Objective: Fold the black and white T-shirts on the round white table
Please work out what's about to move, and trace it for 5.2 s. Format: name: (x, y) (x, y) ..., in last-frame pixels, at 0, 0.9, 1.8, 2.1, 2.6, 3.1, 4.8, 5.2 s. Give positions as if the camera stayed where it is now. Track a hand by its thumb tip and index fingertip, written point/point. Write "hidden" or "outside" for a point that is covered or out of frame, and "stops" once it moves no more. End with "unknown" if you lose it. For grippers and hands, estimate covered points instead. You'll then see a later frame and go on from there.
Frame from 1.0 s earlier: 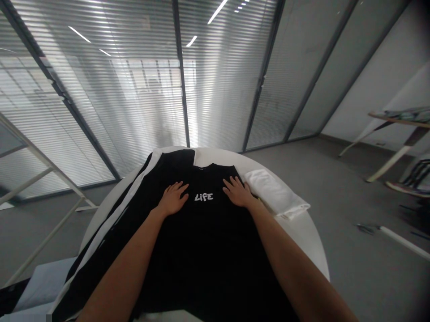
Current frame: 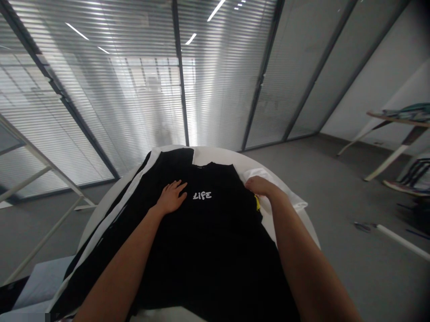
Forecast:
black T-shirt with yellow and white print: (207, 230) (204, 230) (204, 240) (204, 244) (199, 247) (189, 250) (208, 242) (217, 231)

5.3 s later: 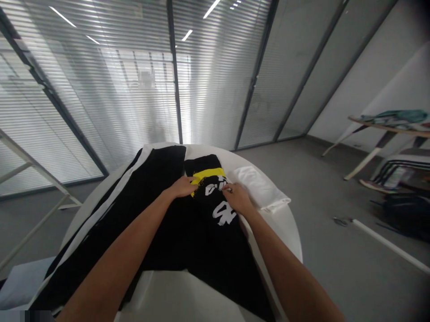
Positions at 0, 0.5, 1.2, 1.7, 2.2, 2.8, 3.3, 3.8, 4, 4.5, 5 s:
black T-shirt with yellow and white print: (207, 225) (204, 217) (206, 211) (206, 209) (207, 207) (211, 188) (208, 192) (204, 195) (203, 197) stops
left hand: (197, 186)/(199, 181) (194, 179)/(195, 172) (192, 189)/(187, 181) (192, 205)/(195, 196) (196, 204)/(203, 192) (204, 185)/(204, 177) (192, 208)/(194, 193) (191, 218)/(201, 211) (183, 217)/(196, 211) (190, 211)/(196, 204) (178, 196)/(182, 191)
right hand: (226, 190)/(222, 189) (230, 185)/(226, 179) (217, 192)/(214, 192) (222, 191)/(220, 184) (217, 203)/(216, 190) (224, 193)/(229, 186) (225, 193)/(221, 186) (213, 210)/(207, 194) (215, 202)/(215, 198) (221, 202)/(223, 195) (214, 191)/(213, 189)

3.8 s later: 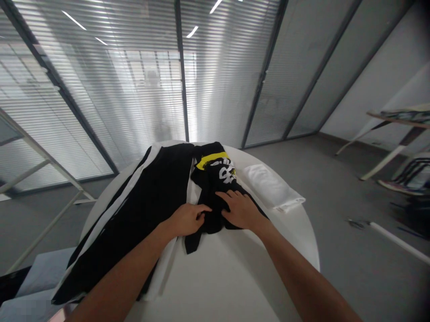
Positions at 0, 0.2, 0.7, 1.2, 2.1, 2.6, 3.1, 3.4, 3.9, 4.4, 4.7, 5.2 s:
black T-shirt with yellow and white print: (215, 193) (214, 195) (215, 196) (214, 196) (215, 196) (210, 196) (211, 200) (210, 200) (209, 200) (208, 200) (208, 200) (212, 203)
left hand: (203, 215)/(212, 209) (194, 214)/(207, 208) (201, 209)/(206, 201) (189, 193)/(193, 189) (206, 208)/(213, 206) (194, 192)/(193, 187) (200, 206)/(204, 195) (199, 199)/(198, 187) (190, 192)/(188, 177) (186, 192)/(185, 178) (184, 210)/(194, 196) (180, 224)/(196, 220)
right hand: (224, 208)/(217, 192) (226, 200)/(225, 196) (231, 200)/(233, 194) (226, 189)/(224, 187) (225, 197)/(221, 194) (205, 228)/(207, 205) (225, 239)/(213, 205) (210, 232)/(209, 199) (206, 222)/(204, 200) (215, 216)/(201, 207) (224, 229)/(203, 229) (225, 245)/(206, 251)

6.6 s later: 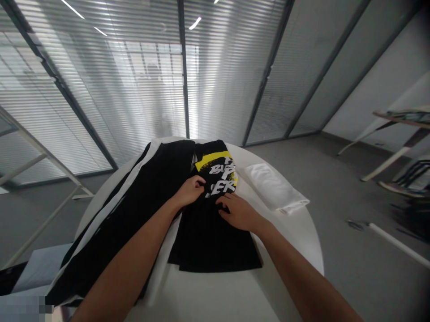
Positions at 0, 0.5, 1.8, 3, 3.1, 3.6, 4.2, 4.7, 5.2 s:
black T-shirt with yellow and white print: (214, 204) (214, 205) (217, 220) (218, 235) (219, 235) (217, 246) (218, 251) (218, 255) (218, 255)
left hand: (203, 187)/(205, 183) (196, 189)/(201, 182) (202, 192)/(197, 184) (196, 188)/(192, 190) (198, 184)/(192, 185) (198, 196)/(194, 202) (197, 195)/(197, 194) (199, 192)/(200, 190) (201, 190)/(203, 180)
right hand: (222, 211)/(217, 206) (227, 215)/(219, 211) (235, 198)/(236, 192) (240, 197)/(239, 200) (241, 193)/(242, 188) (240, 206)/(238, 211) (238, 196)/(237, 183) (240, 189)/(244, 178) (241, 189)/(239, 178)

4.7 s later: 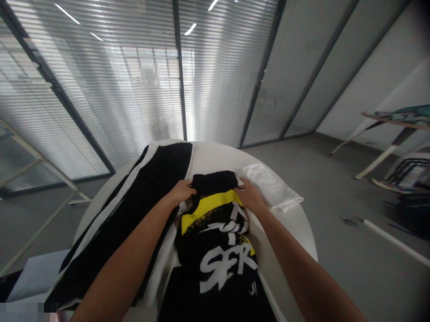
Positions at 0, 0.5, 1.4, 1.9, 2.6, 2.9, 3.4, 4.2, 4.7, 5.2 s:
black T-shirt with yellow and white print: (216, 254) (217, 254) (216, 252) (215, 254) (215, 254) (216, 253) (215, 253) (214, 251) (214, 250) (213, 239)
left hand: (197, 193)/(198, 191) (198, 191)/(200, 181) (189, 189)/(193, 186) (193, 188)/(198, 182) (191, 191)/(201, 186) (199, 188)/(194, 185) (198, 186)/(199, 180) (197, 187)/(197, 177) (197, 185)/(195, 186) (196, 177)/(195, 174)
right hand: (237, 189)/(240, 178) (237, 189)/(235, 178) (237, 189)/(234, 175) (235, 188)/(231, 182) (234, 205)/(231, 214) (231, 198)/(225, 198) (230, 193)/(234, 184) (235, 190)/(235, 187) (237, 183)/(237, 180) (242, 178)/(246, 174)

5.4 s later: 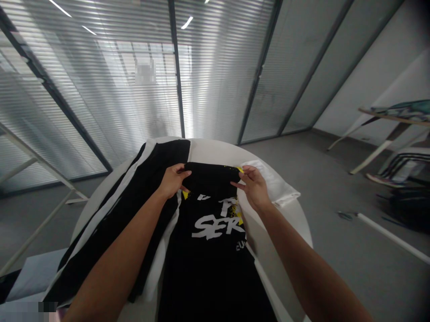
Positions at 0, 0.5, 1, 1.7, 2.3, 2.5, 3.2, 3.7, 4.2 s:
black T-shirt with yellow and white print: (212, 234) (213, 234) (212, 234) (214, 242) (214, 246) (214, 245) (214, 247) (214, 244) (214, 227)
left hand: (193, 172)/(191, 170) (195, 176)/(193, 172) (194, 177)/(191, 172) (184, 182)/(190, 181) (195, 184)/(196, 185) (200, 182)/(199, 180) (199, 191)/(196, 187) (190, 191)/(192, 189) (195, 177)/(194, 172)
right hand: (241, 174)/(244, 169) (240, 179)/(243, 170) (235, 181)/(234, 176) (244, 186)/(240, 184) (234, 189)/(227, 187) (228, 187)/(224, 183) (229, 188)/(233, 185) (230, 189)/(231, 186) (234, 177)/(237, 173)

